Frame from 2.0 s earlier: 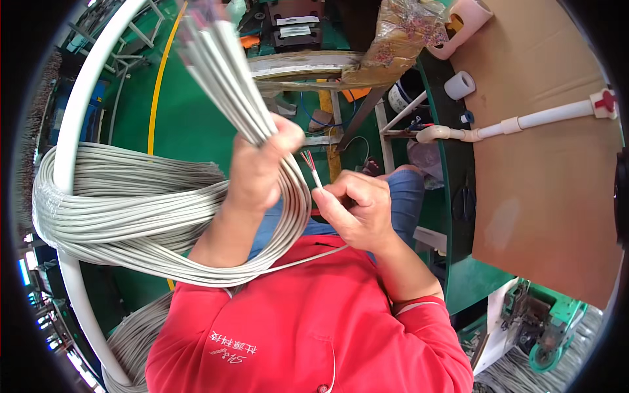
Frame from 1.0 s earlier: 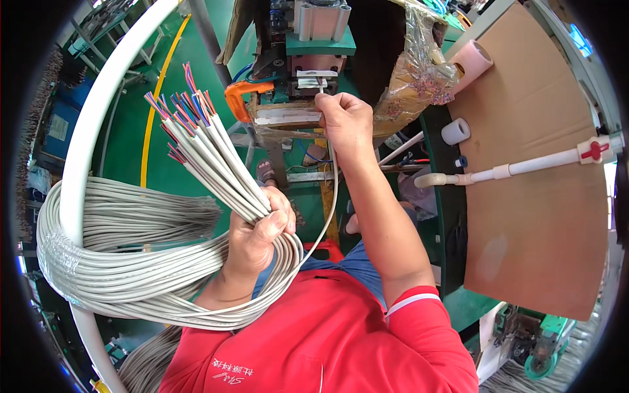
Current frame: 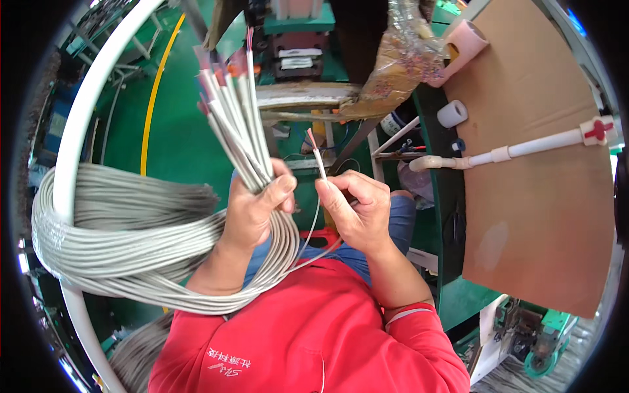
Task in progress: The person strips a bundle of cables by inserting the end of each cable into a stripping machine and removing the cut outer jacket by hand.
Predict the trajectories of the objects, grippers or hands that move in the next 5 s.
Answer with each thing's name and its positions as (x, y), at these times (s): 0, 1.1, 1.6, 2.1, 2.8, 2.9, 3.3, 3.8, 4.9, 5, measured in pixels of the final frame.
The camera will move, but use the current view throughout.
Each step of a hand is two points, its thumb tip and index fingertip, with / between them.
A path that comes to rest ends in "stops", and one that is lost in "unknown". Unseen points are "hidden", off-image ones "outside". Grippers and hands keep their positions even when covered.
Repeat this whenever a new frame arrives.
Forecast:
bundle of grey cables: (152, 253) (144, 249) (143, 255) (141, 254) (150, 259) (150, 255) (144, 253) (143, 253) stops
grey cable: (323, 177) (317, 215) (327, 155) (316, 151) hidden hidden hidden hidden hidden hidden
grey cable: hidden hidden hidden hidden (324, 167) (322, 174) (314, 208) (298, 202) (330, 152) (330, 152)
left hand: (288, 180)/(291, 179) (240, 155)/(243, 156) (263, 193)/(260, 189) (257, 185)/(259, 184) (306, 191)/(305, 186) (293, 179)/(296, 176) (289, 182)/(287, 179) (283, 175)/(281, 173) (253, 168)/(259, 164) (252, 168)/(259, 164)
right hand: (321, 186)/(323, 186) (317, 222)/(327, 231) (311, 98)/(312, 112) (306, 88)/(307, 102) (324, 170)/(325, 170) (326, 178)/(327, 180) (317, 214)/(324, 215) (299, 212)/(302, 214) (312, 86)/(307, 103) (311, 86)/(306, 103)

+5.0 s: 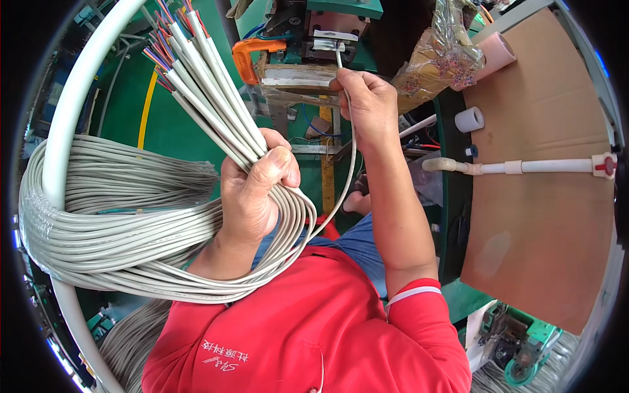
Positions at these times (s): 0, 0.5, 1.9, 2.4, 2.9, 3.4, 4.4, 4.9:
grey cable: (354, 142) (345, 126) hidden hidden hidden hidden hidden hidden
grey cable: hidden hidden (313, 209) (328, 191) (356, 161) (347, 156) (373, 180) hidden
grey cable: hidden hidden hidden hidden hidden hidden (307, 159) (333, 196)
left hand: (280, 151)/(286, 146) (282, 163)/(293, 152) (299, 168)/(294, 166) (299, 157)/(299, 153) (289, 166)/(297, 159) (287, 164)/(294, 159) (312, 185)/(308, 180) (313, 171)/(311, 167)
right hand: (343, 72)/(334, 88) (340, 122)/(339, 134) (318, 219)/(322, 216) (326, 201)/(329, 200) (347, 90)/(338, 106) (340, 82)/(332, 98) (361, 180)/(384, 163) (333, 200)/(338, 197)

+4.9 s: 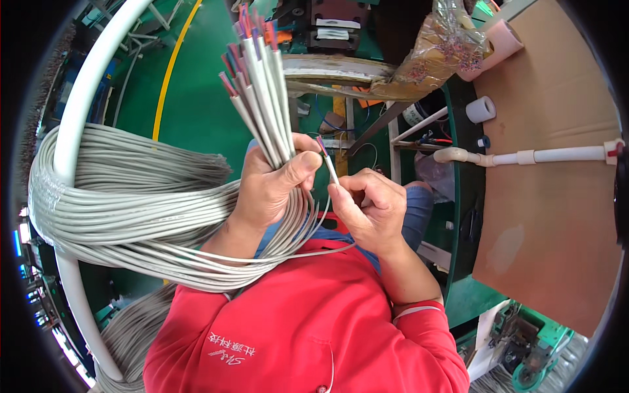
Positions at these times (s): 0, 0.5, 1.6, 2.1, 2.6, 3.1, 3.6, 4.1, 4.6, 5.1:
bundle of grey cables: (149, 218) (143, 222) (141, 224) (143, 221) (150, 226) (137, 214) (139, 221) (139, 222) (138, 222) (145, 223)
grey cable: (336, 183) (329, 197) (352, 132) (349, 133) hidden hidden hidden hidden hidden hidden
grey cable: hidden hidden hidden hidden (343, 133) (323, 175) (325, 179) (351, 133) (341, 130) (365, 134)
left hand: (314, 156)/(314, 153) (318, 173)/(318, 170) (288, 156)/(295, 158) (285, 156)/(295, 153) (330, 179)/(327, 175) (298, 145)/(297, 145) (304, 157)/(302, 156) (284, 155)/(286, 148) (280, 157)/(280, 149) (304, 163)/(305, 151)
right hand: (336, 187)/(341, 184) (325, 204)/(332, 203) (346, 59)/(338, 77) (340, 63)/(335, 80) (340, 144)/(343, 128) (326, 185)/(331, 182) (326, 184)/(331, 189) (346, 76)/(344, 96) (339, 65)/(337, 82) (359, 133)/(369, 126)

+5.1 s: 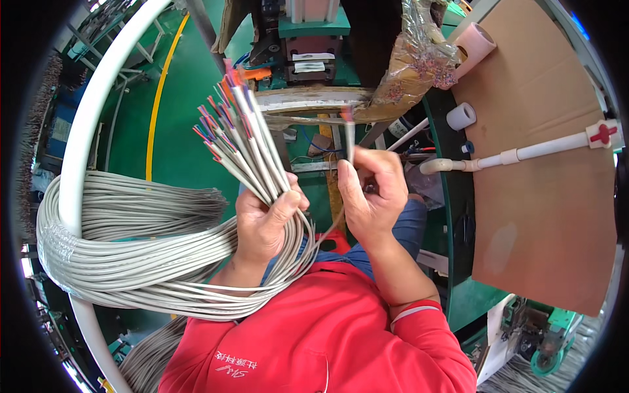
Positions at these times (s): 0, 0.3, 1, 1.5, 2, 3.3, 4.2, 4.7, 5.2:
grey cable: hidden hidden (327, 222) (316, 222) (347, 158) (353, 167) hidden hidden hidden
left hand: (297, 196)/(296, 184) (324, 210)/(326, 208) (297, 196)/(289, 191) (260, 170)/(256, 172) (275, 184)/(278, 177) (296, 194)/(296, 176) (303, 189)/(304, 185) (309, 192)/(308, 190) (312, 202)/(306, 203)
right hand: (345, 162)/(354, 155) (342, 180)/(338, 179) (328, 231)/(331, 234) (315, 230)/(323, 231) (332, 97)/(328, 113) (348, 171)/(343, 166) (336, 220)/(332, 226) (334, 221)/(330, 227) (331, 227)/(328, 230)

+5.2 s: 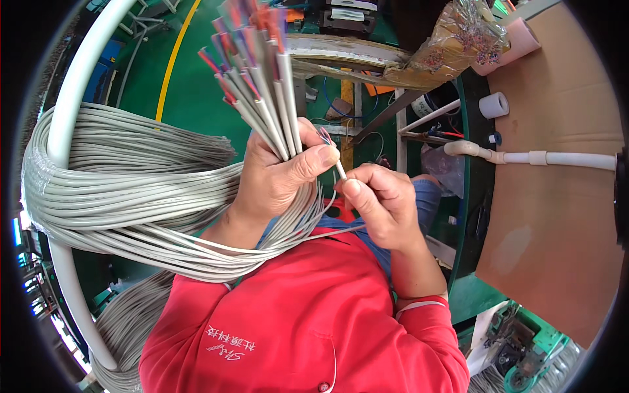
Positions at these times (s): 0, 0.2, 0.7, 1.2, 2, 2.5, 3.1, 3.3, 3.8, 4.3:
bundle of grey cables: (147, 199) (148, 199) (144, 202) (144, 197) (138, 202) (138, 205) (154, 210) (151, 199) (151, 199) (147, 195)
grey cable: (344, 177) (330, 176) (347, 167) (345, 173) (361, 114) (356, 119) (379, 127) hidden hidden hidden
grey cable: hidden hidden hidden hidden hidden hidden hidden (358, 149) (335, 166) (337, 180)
left hand: (331, 152)/(324, 153) (326, 149)/(321, 146) (285, 120)/(294, 112) (295, 115)/(296, 120) (300, 147)/(300, 138) (296, 147)/(299, 138) (346, 162)/(341, 161) (328, 133)/(332, 133) (327, 143)/(324, 137) (293, 121)/(285, 122)
right hand: (345, 186)/(341, 189) (329, 186)/(331, 183) (342, 177)/(348, 179) (342, 176)/(348, 179) (359, 40)/(353, 54) (357, 47)/(354, 64) (376, 132)/(377, 122) (358, 158)/(354, 160) (333, 177)/(338, 176) (337, 188)/(341, 186)

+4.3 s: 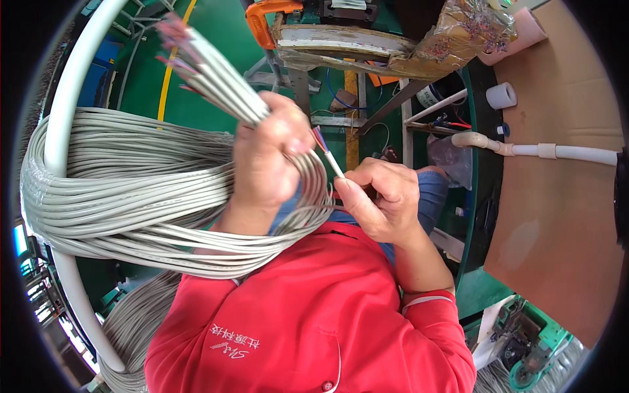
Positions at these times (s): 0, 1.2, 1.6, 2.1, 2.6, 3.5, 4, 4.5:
bundle of grey cables: (145, 201) (133, 210) (139, 209) (149, 213) (146, 203) (147, 203) (143, 209) (142, 208)
grey cable: (341, 177) (352, 99) (357, 109) (350, 127) hidden hidden hidden hidden
grey cable: hidden hidden hidden hidden (363, 139) (342, 138) (352, 98) (346, 93)
left hand: (293, 118)/(285, 119) (296, 119)/(291, 118) (292, 117)/(292, 116) (343, 154)/(337, 153) (326, 123)/(329, 121) (328, 114)/(332, 111) (312, 114)/(321, 106) (291, 103)/(310, 87)
right hand: (341, 185)/(345, 183) (356, 28)/(350, 42) (359, 40)/(355, 57) (359, 122)/(369, 105) (352, 143)/(356, 136) (339, 146)/(340, 158) (362, 30)/(351, 47) (358, 27)/(351, 45)

